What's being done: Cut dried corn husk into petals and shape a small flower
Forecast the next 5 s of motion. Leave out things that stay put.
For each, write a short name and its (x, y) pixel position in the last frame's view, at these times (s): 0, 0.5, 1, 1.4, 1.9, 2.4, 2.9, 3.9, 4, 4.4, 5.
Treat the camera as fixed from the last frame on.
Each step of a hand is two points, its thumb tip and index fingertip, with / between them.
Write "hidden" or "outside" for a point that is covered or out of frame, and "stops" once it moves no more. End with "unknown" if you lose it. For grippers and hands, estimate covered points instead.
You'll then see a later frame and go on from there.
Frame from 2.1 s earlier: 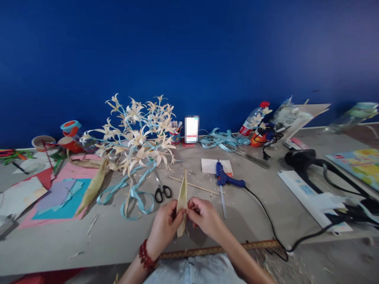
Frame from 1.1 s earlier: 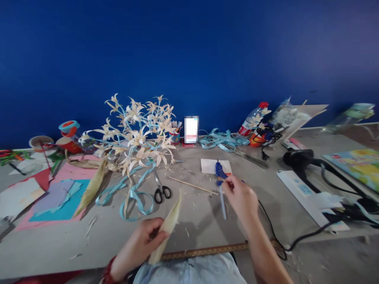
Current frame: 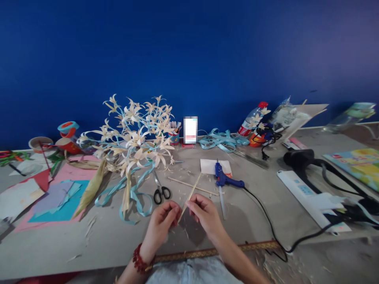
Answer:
narrow corn husk strip: (190, 196) (186, 192) (151, 188) (173, 189) (193, 196) (187, 198) (187, 201) (183, 214) (182, 208) (178, 203) (183, 199)
thin wooden stick: (192, 186) (192, 186) (192, 186) (190, 188) (172, 205) (174, 206) (176, 209) (185, 213) (185, 210) (174, 211) (175, 213)
left hand: (179, 207)/(180, 214) (176, 207)/(176, 213) (146, 204)/(146, 204) (163, 205)/(164, 208) (174, 207)/(175, 212) (175, 210)/(177, 214) (176, 211)/(177, 217) (172, 211)/(173, 216) (170, 209)/(171, 214) (175, 212)/(175, 217) (175, 214)/(177, 219)
right hand: (186, 201)/(190, 210) (180, 202)/(182, 209) (173, 190)/(171, 188) (196, 188)/(195, 190) (176, 208)/(178, 213) (178, 205)/(180, 218) (180, 209)/(182, 224) (188, 209)/(187, 227) (187, 208)/(184, 223) (178, 210)/(181, 227) (179, 212)/(182, 228)

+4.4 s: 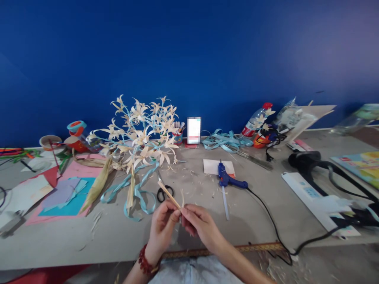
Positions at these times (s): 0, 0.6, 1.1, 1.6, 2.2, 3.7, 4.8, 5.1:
narrow corn husk strip: (182, 201) (188, 197) (183, 219) (188, 208) (184, 219) (183, 217) (185, 199) (185, 198)
thin wooden stick: (179, 207) (180, 209) (183, 215) (179, 211) (186, 218) (183, 213) (196, 204) (190, 208)
left hand: (179, 210)/(179, 215) (179, 212)/(181, 217) (178, 216)/(179, 221) (178, 215)/(179, 219) (180, 216)/(181, 219) (179, 213)/(179, 215) (171, 204)/(171, 208) (171, 205)/(172, 209)
right hand: (182, 207)/(185, 225) (183, 209)/(186, 226) (189, 216)/(194, 232) (182, 213)/(185, 231) (187, 214)/(191, 235) (186, 212)/(190, 233) (192, 208)/(192, 218) (185, 211)/(189, 220)

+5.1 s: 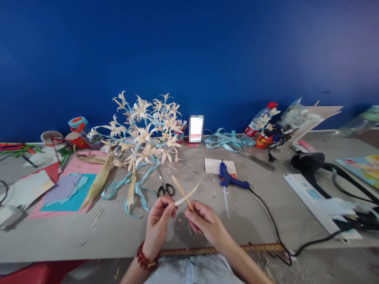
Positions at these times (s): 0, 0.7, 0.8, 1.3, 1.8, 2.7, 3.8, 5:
narrow corn husk strip: (186, 197) (188, 200) (188, 200) (182, 202) (185, 223) (187, 222) (188, 222) (192, 213)
thin wooden stick: (191, 207) (183, 208) (183, 207) (203, 204) stops
left hand: (172, 203)/(173, 208) (177, 206)/(179, 208) (176, 206)/(178, 208) (174, 206)/(174, 209) (182, 219)/(180, 224) (186, 219)/(184, 224) (188, 219)/(184, 228) (180, 221)/(184, 224)
right hand: (186, 210)/(190, 219) (186, 210)/(185, 220) (187, 210)/(187, 217) (200, 202)/(196, 191) (191, 221)/(189, 223) (190, 220)/(194, 228) (194, 221)/(193, 225) (205, 206)/(209, 213)

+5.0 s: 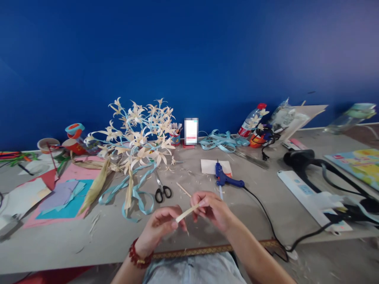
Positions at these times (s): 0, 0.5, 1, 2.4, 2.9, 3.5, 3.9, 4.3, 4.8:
narrow corn husk strip: (187, 212) (174, 195) (153, 203) (165, 192) (165, 192) (164, 193) (172, 202) (181, 210) (174, 198)
black-handled scissors: (161, 188) (161, 188) (162, 192) (182, 215) (183, 215) (186, 211) (193, 193) (189, 198) (181, 212)
left hand: (176, 221)/(180, 223) (175, 210)/(173, 211) (154, 204)/(153, 207) (169, 194)/(168, 199) (169, 194)/(168, 197) (170, 196)/(169, 199) (171, 206)/(173, 218) (180, 211)/(181, 214) (174, 199)/(173, 203)
right hand: (200, 205)/(203, 211) (194, 192)/(192, 194) (165, 202)/(167, 198) (184, 225)/(187, 226) (182, 225)/(190, 226) (182, 219)/(191, 219) (182, 207)/(190, 200) (182, 213)/(188, 203) (182, 226)/(187, 226)

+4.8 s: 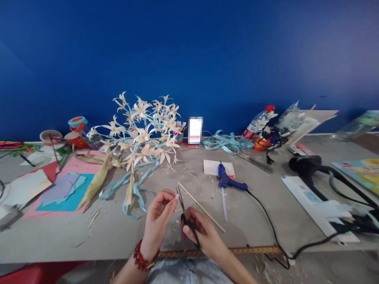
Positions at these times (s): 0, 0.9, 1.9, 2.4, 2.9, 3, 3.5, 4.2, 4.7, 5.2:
narrow corn husk strip: (176, 198) (176, 197) (177, 204) (184, 210) (184, 213) (184, 211) (175, 193) (176, 187) (176, 186) (173, 189)
black-handled scissors: (184, 214) (183, 214) (189, 220) (202, 200) (194, 202) (195, 202) (199, 198) (188, 219) stops
left hand: (176, 199)/(175, 203) (176, 198)/(176, 204) (178, 203)/(173, 208) (183, 208)/(181, 212) (185, 216)/(190, 213) (182, 209)/(186, 205) (181, 203)/(183, 209) (178, 201)/(177, 210) stops
right hand: (184, 228)/(188, 227) (181, 225)/(188, 228) (186, 233)/(197, 231) (188, 214)/(194, 207) (184, 221)/(190, 209) (184, 220)/(191, 209) (185, 209)/(192, 205) (188, 231)/(194, 232) (186, 230)/(197, 233) (185, 230)/(200, 233)

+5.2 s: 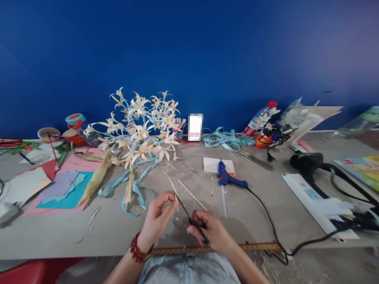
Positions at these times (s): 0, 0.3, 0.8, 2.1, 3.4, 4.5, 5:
narrow corn husk strip: (172, 187) (182, 208) (182, 211) (182, 204) (171, 193) (173, 196) (173, 197)
black-handled scissors: (189, 218) (195, 199) (194, 196) (199, 193) (184, 217) stops
left hand: (177, 200)/(175, 209) (181, 209)/(178, 216) (176, 217)/(178, 221) (182, 208)/(178, 211) (175, 196)/(172, 202) (176, 199)/(173, 204) (178, 201)/(174, 206)
right hand: (185, 228)/(199, 231) (184, 215)/(190, 209) (182, 215)/(188, 204) (186, 202)/(190, 199) (178, 230)/(193, 230) (181, 232)/(193, 231) (184, 234)/(193, 231)

